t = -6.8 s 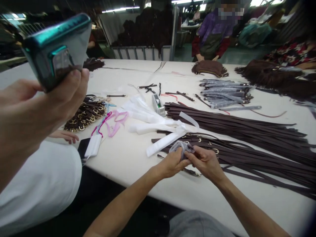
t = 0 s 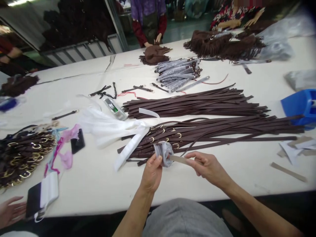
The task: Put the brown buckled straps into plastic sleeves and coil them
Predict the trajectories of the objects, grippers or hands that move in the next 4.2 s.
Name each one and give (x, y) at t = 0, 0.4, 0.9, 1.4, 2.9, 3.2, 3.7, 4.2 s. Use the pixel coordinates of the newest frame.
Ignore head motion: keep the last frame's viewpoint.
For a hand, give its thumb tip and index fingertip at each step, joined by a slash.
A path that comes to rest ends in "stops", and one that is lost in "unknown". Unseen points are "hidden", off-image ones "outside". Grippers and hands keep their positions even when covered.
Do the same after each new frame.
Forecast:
brown strap in plastic sleeve: (164, 154) (156, 161) (144, 170) (140, 170) (141, 169) (140, 169) stops
tan cardboard strip: (182, 160) (166, 166) hidden hidden hidden hidden hidden hidden
left hand: (162, 156)/(164, 150) (158, 168)/(161, 160) (148, 176)/(150, 172) (144, 177)/(146, 172) (143, 176)/(146, 173) (146, 179)/(144, 169) (144, 179)/(145, 171) (143, 177)/(145, 176)
right hand: (187, 160)/(184, 160) (167, 166)/(166, 166) (152, 176)/(153, 176) (150, 180)/(145, 180) (147, 177)/(145, 177) (146, 177)/(143, 174) (145, 175)/(146, 177) (146, 174)/(146, 176)

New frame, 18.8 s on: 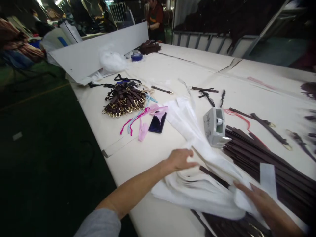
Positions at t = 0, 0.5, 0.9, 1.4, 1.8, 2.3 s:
bundle of white plastic sleeves: (202, 165) (176, 162) (171, 166) (170, 156) (172, 128) (175, 126)
black smartphone: (157, 122) (159, 120) (139, 124) (134, 124) stops
left hand: (192, 158)/(189, 152) (164, 130)/(154, 119) (143, 134)/(137, 122) (164, 207)/(170, 178) (150, 177)/(148, 159) (156, 133)/(156, 137)

